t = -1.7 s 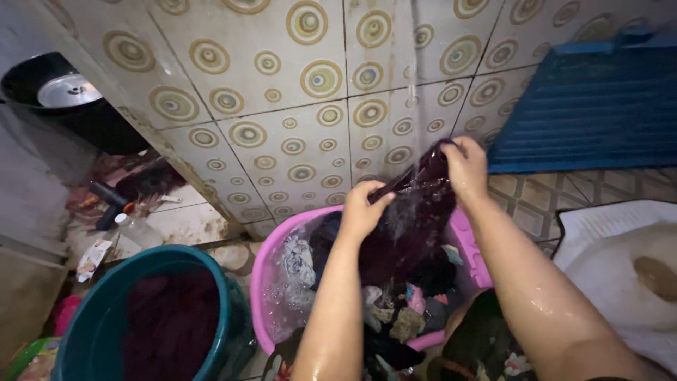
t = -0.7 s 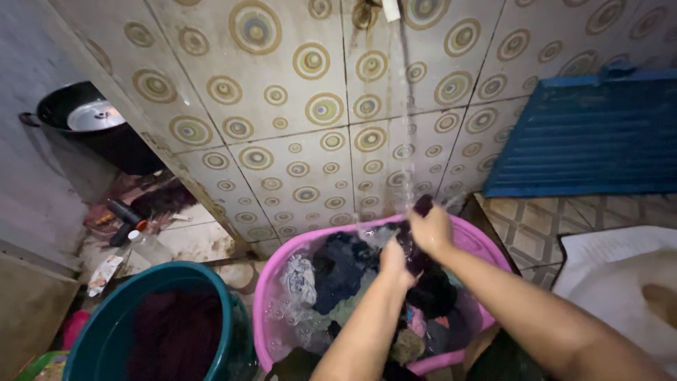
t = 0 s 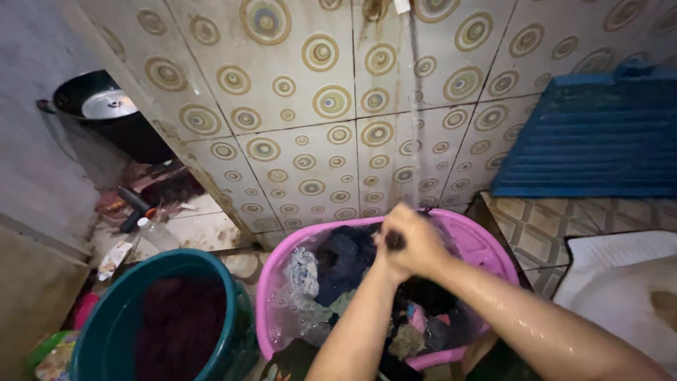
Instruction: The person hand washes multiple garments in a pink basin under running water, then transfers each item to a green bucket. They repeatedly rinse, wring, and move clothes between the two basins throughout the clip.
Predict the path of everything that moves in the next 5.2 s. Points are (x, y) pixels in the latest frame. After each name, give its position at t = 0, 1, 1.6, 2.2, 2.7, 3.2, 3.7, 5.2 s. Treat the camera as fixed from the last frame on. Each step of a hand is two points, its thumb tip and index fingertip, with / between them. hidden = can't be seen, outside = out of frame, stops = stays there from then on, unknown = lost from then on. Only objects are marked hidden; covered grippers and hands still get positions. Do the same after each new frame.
small maroon garment: (395, 241) (421, 238) (421, 222) (393, 273) (284, 287) hidden hidden hidden
white and blue patterned cloth: (303, 271) (303, 271) (303, 271) (303, 271) (303, 271) (303, 271) (296, 279) (389, 245)
left hand: (394, 215)/(419, 221) (427, 220)/(416, 207) (415, 227)/(443, 223) (416, 283)/(413, 280) (283, 323)/(259, 292) (263, 314)/(234, 288) (276, 297)/(254, 272) (348, 203)/(340, 197)
right hand: (381, 242)/(389, 234) (404, 206)/(402, 212) (445, 176)/(393, 186) (359, 247)/(372, 255) (276, 269)/(279, 264) (280, 323)/(274, 292) (282, 321)/(283, 310) (406, 229)/(412, 223)

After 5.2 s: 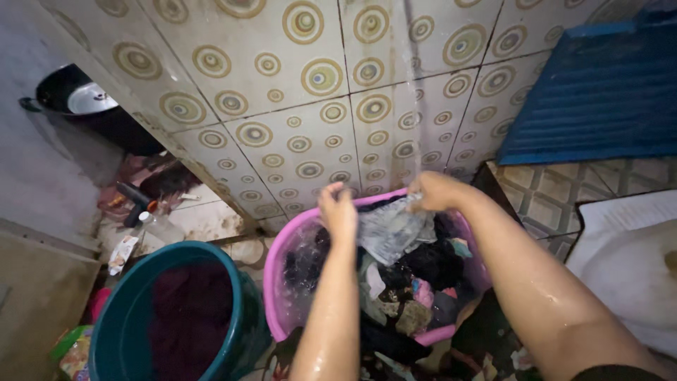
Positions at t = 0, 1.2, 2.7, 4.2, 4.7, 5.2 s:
white and blue patterned cloth: (392, 230) (418, 210) (401, 264) (195, 310) stops
black garment: hidden hidden hidden hidden (314, 219) (427, 219)
left hand: (347, 190)/(338, 184) (400, 202)/(414, 192) (417, 274)/(418, 265) (284, 290)/(267, 276) (339, 259)/(322, 208) (334, 235)/(339, 224)
right hand: (409, 214)/(415, 207) (429, 172)/(407, 190) (388, 245)/(386, 236) (295, 308)/(293, 290) (297, 184)/(306, 189) (473, 112)/(473, 131)

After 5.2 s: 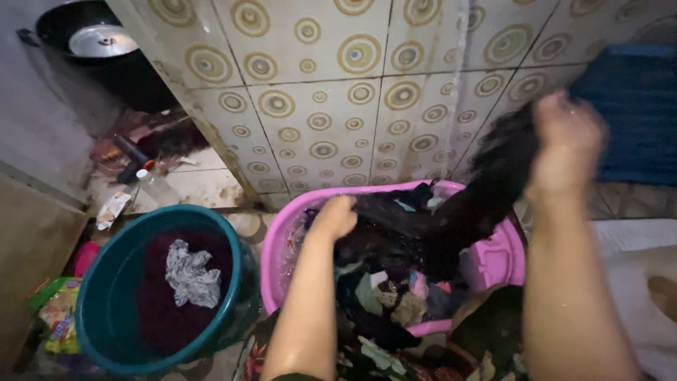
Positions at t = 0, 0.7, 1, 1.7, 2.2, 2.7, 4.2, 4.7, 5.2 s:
black garment: (460, 206) (408, 201) (442, 182) (504, 182) (479, 162) (418, 173) (305, 246) (215, 271) (215, 271)
left hand: (353, 213)/(358, 202) (356, 155)/(353, 138) (444, 197)/(425, 146) (459, 229)/(449, 187) (429, 199)/(422, 169) (408, 175)/(395, 136) (288, 217)/(271, 215) (229, 249)/(208, 236) (272, 237)/(250, 223)
right hand: (544, 96)/(535, 117) (462, 181)/(459, 172) (458, 146)/(454, 137) (616, 103)/(590, 102) (577, 121)/(589, 103) (443, 161)/(410, 164) (314, 300)/(301, 297) (264, 288)/(242, 242) (309, 301)/(304, 291)

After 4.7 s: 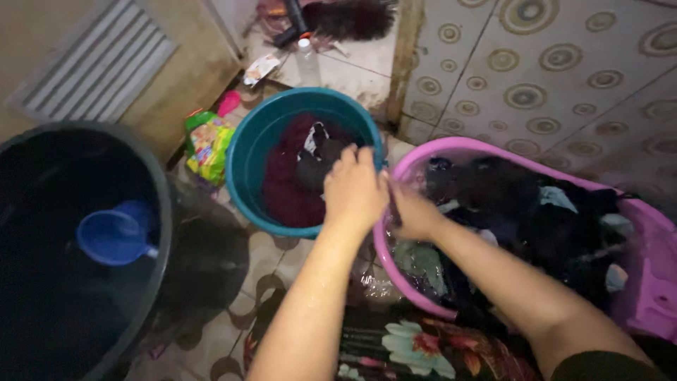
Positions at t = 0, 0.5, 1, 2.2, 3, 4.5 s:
sage green garment: (421, 265) (421, 265) (480, 214) (641, 261) outside outside
left hand: (384, 176)/(368, 151) (437, 186)/(415, 158) (490, 193)/(466, 164) (621, 228)/(632, 208) outside (644, 210)/(631, 213)
right hand: (383, 226)/(383, 170) (406, 254)/(404, 241) (467, 198)/(475, 207) (658, 289)/outside outside outside

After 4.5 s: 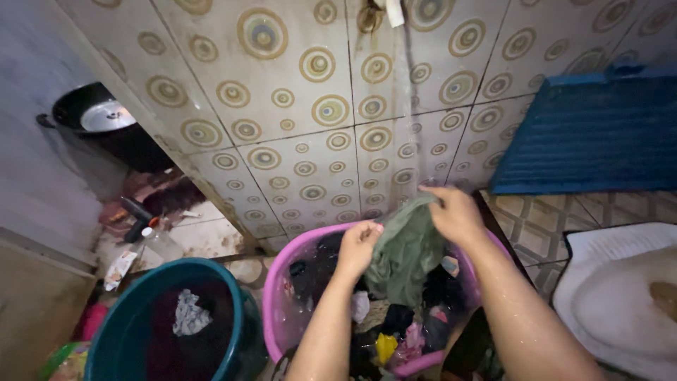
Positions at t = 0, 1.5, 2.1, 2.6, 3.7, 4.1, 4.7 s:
sage green garment: (406, 252) (397, 253) (395, 263) (402, 256) (401, 260) (402, 262) (396, 259)
left hand: (380, 227)/(380, 231) (384, 227)/(395, 222) (378, 223)/(369, 217) (395, 230)/(394, 221) (381, 230)/(390, 232) (367, 228)/(349, 213) (347, 239)/(353, 227)
right hand: (428, 200)/(421, 189) (392, 211)/(396, 220) (391, 226)/(385, 217) (416, 213)/(410, 214) (392, 208)/(395, 222) (445, 255)/(440, 251) (425, 278)/(419, 232)

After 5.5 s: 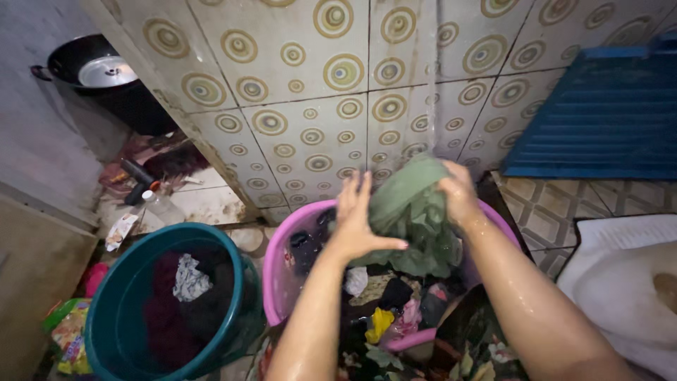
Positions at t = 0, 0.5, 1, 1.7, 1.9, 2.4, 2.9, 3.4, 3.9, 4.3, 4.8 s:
sage green garment: (415, 217) (415, 233) (414, 238) (399, 250) (398, 267) (331, 218) (318, 230) (324, 233) (279, 239) (250, 265) (282, 265)
left hand: (401, 247)/(363, 175) (434, 226)/(439, 221) (407, 228)/(439, 231) (389, 235)/(428, 243) (419, 255)/(422, 251) (348, 213)/(342, 207) (345, 225)/(354, 220) (344, 233)/(344, 210) (306, 222)/(317, 200) (229, 240)/(242, 225) (274, 250)/(281, 204)
right hand: (437, 182)/(421, 166) (423, 178)/(423, 162) (411, 177)/(396, 147) (417, 184)/(389, 185) (380, 211)/(390, 210) (334, 229)/(350, 187) (333, 237)/(337, 216) (335, 249)/(332, 217) (324, 262)/(312, 207) (339, 298)/(331, 270) (322, 269)/(324, 260)

